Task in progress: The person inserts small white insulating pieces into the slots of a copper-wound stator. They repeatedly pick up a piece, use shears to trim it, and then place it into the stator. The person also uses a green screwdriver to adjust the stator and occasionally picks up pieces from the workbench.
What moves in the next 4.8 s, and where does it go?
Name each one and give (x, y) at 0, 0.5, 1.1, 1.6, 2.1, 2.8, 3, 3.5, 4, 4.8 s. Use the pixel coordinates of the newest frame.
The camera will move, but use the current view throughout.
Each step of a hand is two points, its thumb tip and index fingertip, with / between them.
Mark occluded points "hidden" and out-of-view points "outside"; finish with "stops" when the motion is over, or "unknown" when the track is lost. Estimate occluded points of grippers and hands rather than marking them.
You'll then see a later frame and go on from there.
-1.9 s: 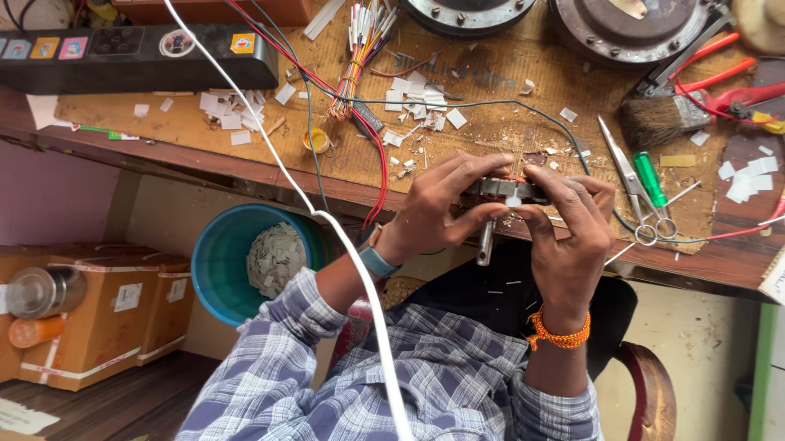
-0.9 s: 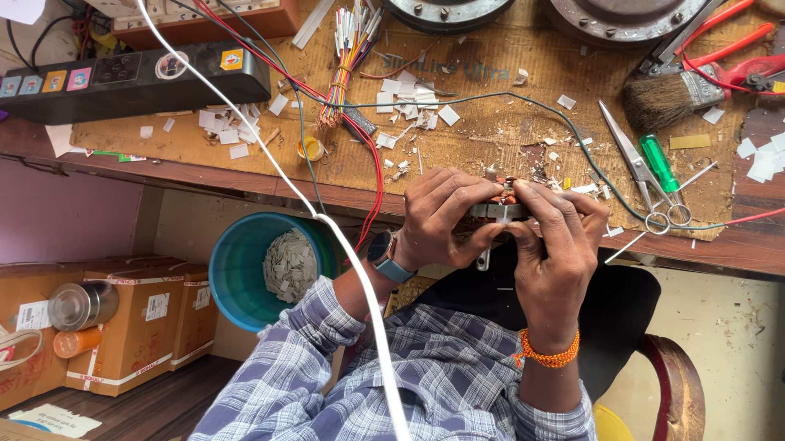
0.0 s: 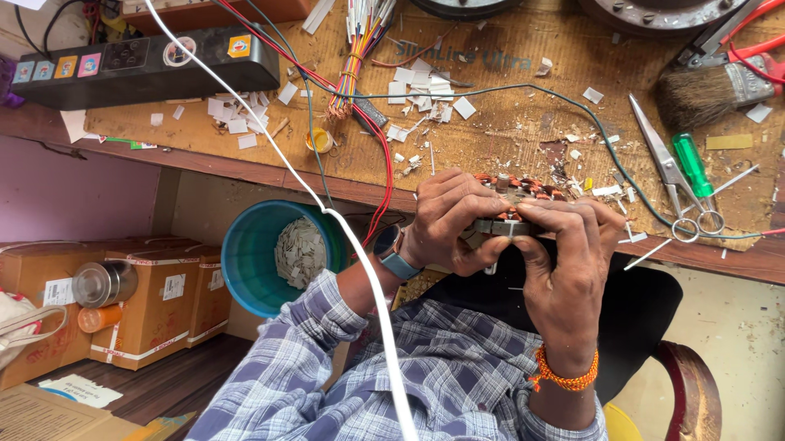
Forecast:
copper-wound stator with shaft: (513, 209) (516, 208) (502, 213) (525, 201) (522, 181) (533, 171) stops
green-handled screwdriver: (698, 180) (698, 180) (698, 180) (698, 180) (696, 175) (667, 232) (656, 228) (609, 222) (641, 207) (642, 251)
left hand: (510, 240)/(499, 207) (513, 243)/(518, 196) (500, 239)/(511, 208) (520, 216)/(528, 170) (521, 203)/(516, 168) (522, 211)/(542, 164) (533, 218)/(550, 169) (532, 215)/(556, 166) (531, 217)/(554, 173) (534, 217)/(561, 172)
right hand: (508, 231)/(525, 207) (522, 225)/(545, 183) (505, 222)/(521, 200) (600, 219)/(644, 172) (700, 183)/(724, 135) (662, 236)/(690, 214) (644, 223)/(674, 208) (580, 214)/(596, 205) (632, 203)/(621, 177) (628, 256)/(627, 221)

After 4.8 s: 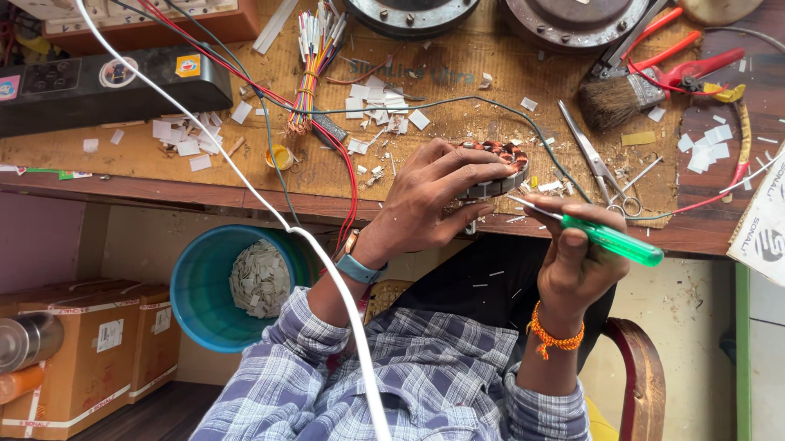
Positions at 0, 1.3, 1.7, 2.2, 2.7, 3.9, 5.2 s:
copper-wound stator with shaft: (487, 173) (496, 188) (496, 183) (493, 187) (501, 164) (543, 160) (543, 160)
green-handled screwdriver: (586, 229) (572, 249) (566, 260) (595, 252) (661, 150) stops
left hand: (492, 209)/(510, 166) (504, 227)/(526, 191) (509, 221)/(530, 184) (497, 217)/(528, 183) (510, 183)/(528, 121) (387, 107)/(379, 90) (408, 118)/(411, 108)
right hand: (576, 235)/(571, 205) (558, 251)/(551, 228) (550, 255)/(549, 231) (595, 251)/(585, 228) (718, 191)/(717, 181) (593, 203)/(617, 183) (612, 217)/(618, 206)

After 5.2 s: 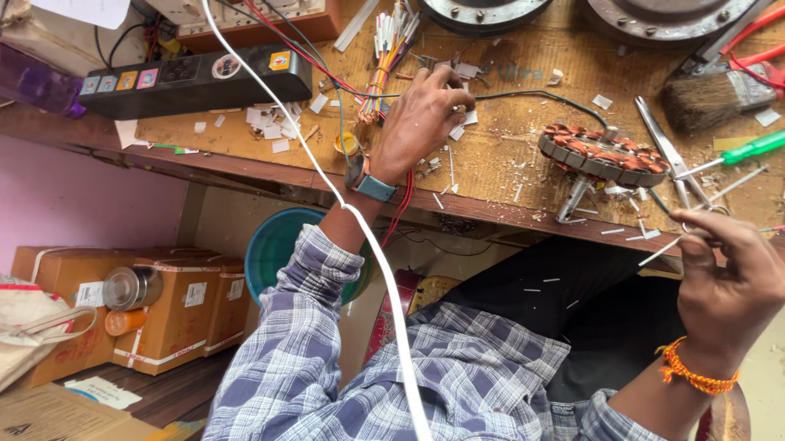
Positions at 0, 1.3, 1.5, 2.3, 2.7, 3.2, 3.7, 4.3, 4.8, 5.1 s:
steel shears: (677, 167) (697, 177) (701, 186) (777, 300) (580, 306) (585, 308) (573, 309) (695, 321) (668, 305) (653, 319)
small white insulating piece: hidden hidden (476, 93) (582, 253) (583, 270) (584, 272) (575, 269) (571, 276) (561, 293) (577, 298)
left hand: (466, 118)/(470, 108) (464, 89)/(473, 80) (474, 91)/(475, 83) (577, 243)/(582, 240) (583, 263)/(584, 260) (585, 264)/(586, 260) (578, 261)/(577, 260) (566, 272)/(577, 251) (565, 297)/(572, 288) (568, 302)/(576, 291)
right hand: (677, 227)/(687, 216) (705, 225)/(723, 207) (716, 235)/(732, 214) (653, 335)/(660, 314) (545, 378)/(521, 320) (550, 380)/(529, 327) (535, 373)/(528, 334) (589, 317)/(611, 287) (568, 304)/(581, 294) (569, 298)/(590, 295)

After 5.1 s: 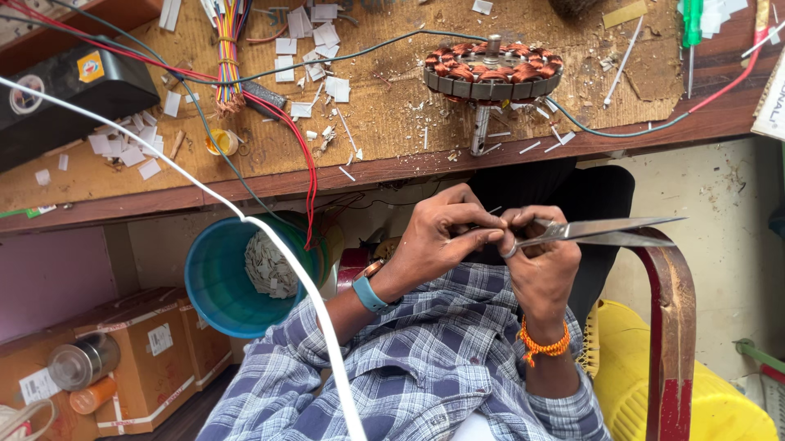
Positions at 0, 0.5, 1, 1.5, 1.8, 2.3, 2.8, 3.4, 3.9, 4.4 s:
steel shears: (567, 232) (523, 221) (486, 238) (484, 233) (504, 224) (483, 232) (474, 231) (492, 228) (622, 77) (561, 72)
small white insulating piece: (504, 227) (481, 197) (473, 196) (465, 193) (459, 178) (467, 189) (461, 195) (451, 191) (445, 193) (463, 198)
left hand: (496, 235)/(500, 221) (471, 195)/(479, 185) (467, 188)/(468, 185) (459, 186)/(464, 184) (447, 172)/(453, 168) (454, 185)/(462, 173) (449, 194)/(453, 187) (442, 184)/(452, 181) (432, 193)/(439, 184) (452, 197)/(453, 195)
right hand: (497, 228)/(516, 217) (493, 276)/(486, 225) (476, 314)/(461, 262) (475, 311)/(466, 267) (478, 296)/(476, 269) (462, 315)/(453, 260) (455, 314)/(450, 266) (462, 300)/(464, 271) (638, 142)/(668, 117) (567, 133)/(572, 119)

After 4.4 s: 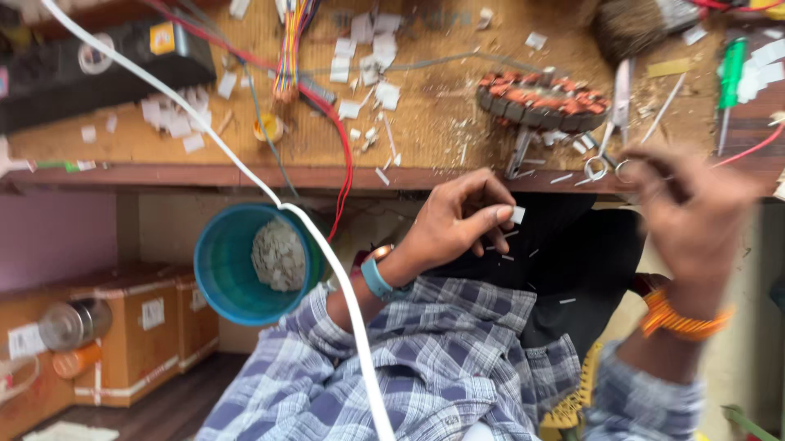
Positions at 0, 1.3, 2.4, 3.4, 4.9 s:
small white insulating piece: (516, 214) (537, 203) (543, 229) (542, 215) hidden
left hand: (507, 211)/(507, 210) (525, 209)/(529, 200) (534, 233)/(534, 221) (541, 216)/(537, 213) (540, 224)/(538, 221)
right hand: (630, 170)/(638, 158) (543, 200)/(544, 197) (538, 227)/(556, 224) (547, 212)/(553, 208) (543, 225)/(530, 220)

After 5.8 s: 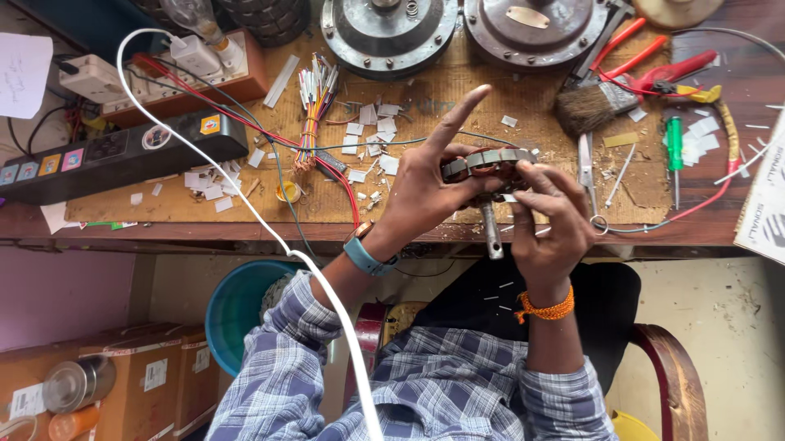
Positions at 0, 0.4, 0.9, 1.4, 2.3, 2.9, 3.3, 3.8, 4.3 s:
copper-wound stator with shaft: (488, 167) (473, 177) (448, 162) (466, 174) (461, 174) (461, 185) (468, 179) stops
small white insulating piece: (509, 198) (481, 197) (460, 181) (486, 161) (463, 169) (465, 188) (469, 182) (469, 178) (464, 176)
left hand: (491, 187)/(472, 89) (472, 188)/(482, 142) (449, 169)/(459, 134) (467, 176)/(473, 140) (466, 182)/(472, 147) (456, 192)/(468, 163) (466, 192)/(467, 158) (468, 186)/(467, 154) (465, 184)/(463, 156)
right hand: (513, 194)/(521, 194) (482, 196)/(494, 194) (461, 179)/(471, 175) (493, 156)/(502, 155) (477, 174)/(473, 169) (478, 192)/(476, 189) (482, 186)/(478, 184) (486, 185)/(471, 175) (485, 188)/(462, 176)

